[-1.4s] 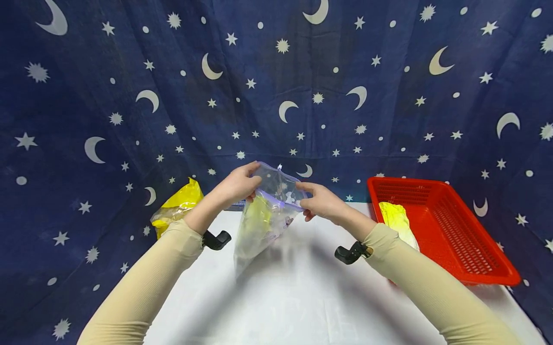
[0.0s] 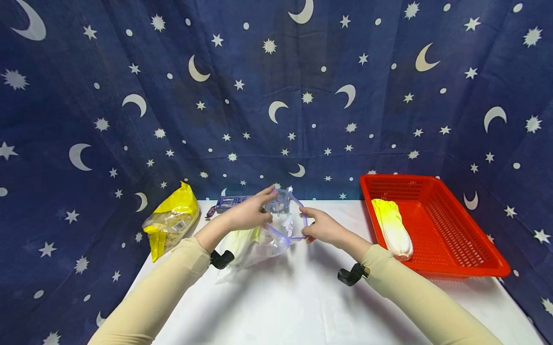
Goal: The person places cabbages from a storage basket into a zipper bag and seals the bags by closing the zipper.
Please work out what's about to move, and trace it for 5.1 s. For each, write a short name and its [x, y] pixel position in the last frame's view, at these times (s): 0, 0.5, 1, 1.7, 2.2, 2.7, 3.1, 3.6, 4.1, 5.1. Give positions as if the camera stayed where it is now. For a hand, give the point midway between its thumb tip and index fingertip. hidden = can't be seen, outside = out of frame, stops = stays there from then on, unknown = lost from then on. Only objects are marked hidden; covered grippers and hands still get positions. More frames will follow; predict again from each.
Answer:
yellow and white napa cabbage: [392, 229] [392, 229] [392, 229] [392, 229] [392, 229] [392, 229] [392, 229] [379, 230] [377, 231] [386, 215]
left hand: [276, 205] [283, 212] [285, 216] stops
right hand: [303, 222] [308, 224] [310, 228] [345, 206] [391, 198] [401, 207] [400, 216] [395, 224] [396, 231] [405, 214]

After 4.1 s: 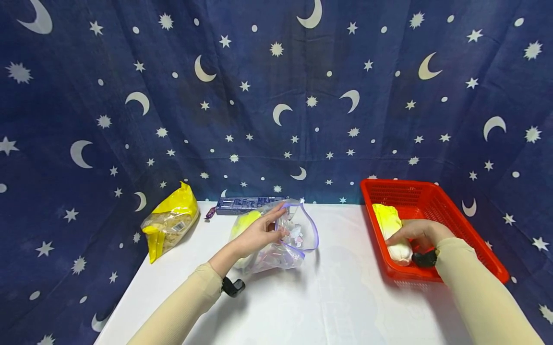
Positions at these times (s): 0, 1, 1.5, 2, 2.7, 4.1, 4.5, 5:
yellow and white napa cabbage: [392, 234] [400, 218] [397, 198] [375, 193] [339, 218] [320, 238] [319, 238] [315, 240]
right hand: [397, 236] [406, 219] [407, 198] [382, 195] [347, 220] [326, 242] [324, 245] [320, 245]

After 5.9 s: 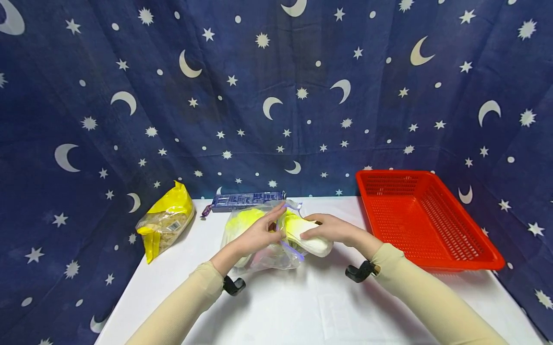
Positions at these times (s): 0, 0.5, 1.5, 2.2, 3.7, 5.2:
clear zipper bag with purple seal: [265, 238] [265, 237] [267, 236] [268, 236] [271, 233] [269, 225]
yellow-green napa cabbage: [241, 235] [241, 235] [241, 235] [241, 235] [247, 233] [250, 245]
yellow and white napa cabbage: [305, 234] [300, 227] [291, 225] [291, 224] [290, 225] [279, 210]
left hand: [288, 222] [287, 220] [285, 224] [285, 223] [282, 217] [266, 204]
right hand: [303, 230] [304, 226] [294, 223] [299, 229] [309, 236] [306, 213]

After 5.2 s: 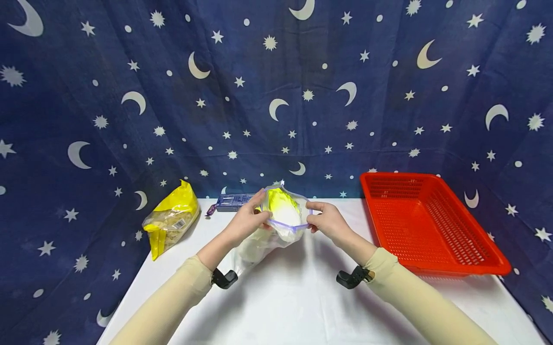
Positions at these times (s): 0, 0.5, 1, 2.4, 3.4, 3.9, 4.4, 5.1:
clear zipper bag with purple seal: [273, 225] [272, 225] [276, 221] [288, 219] stops
yellow-green napa cabbage: [255, 244] [256, 242] [263, 240] [284, 240] [292, 242] stops
yellow and white napa cabbage: [283, 210] [283, 206] [285, 205] [288, 213] [293, 214] [294, 214] [291, 215] [289, 217]
left hand: [271, 204] [269, 198] [268, 192] [271, 183] [276, 184] [272, 185] [259, 173] [267, 164]
right hand: [310, 213] [309, 205] [310, 198] [314, 183] [311, 182] [306, 204] [306, 203] [309, 209]

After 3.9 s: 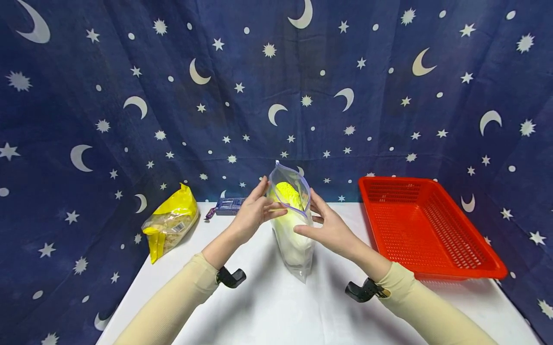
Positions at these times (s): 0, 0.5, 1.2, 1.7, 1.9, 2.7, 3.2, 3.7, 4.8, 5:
left hand: [270, 188] [258, 176] [266, 167] [257, 180] [254, 183] [251, 189] [249, 190] [248, 193] stops
right hand: [304, 206] [304, 205] [307, 212] [320, 197] [326, 193] [339, 185] [337, 184] [331, 186] [270, 176] [252, 185]

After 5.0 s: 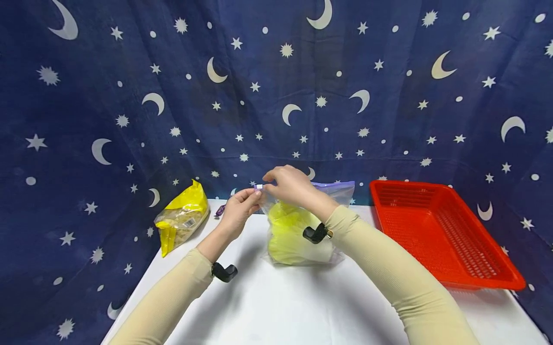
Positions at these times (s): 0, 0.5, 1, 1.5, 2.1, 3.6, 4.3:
right hand: [265, 184] [260, 188] [261, 189] [272, 190] [276, 190] [316, 187] [338, 186]

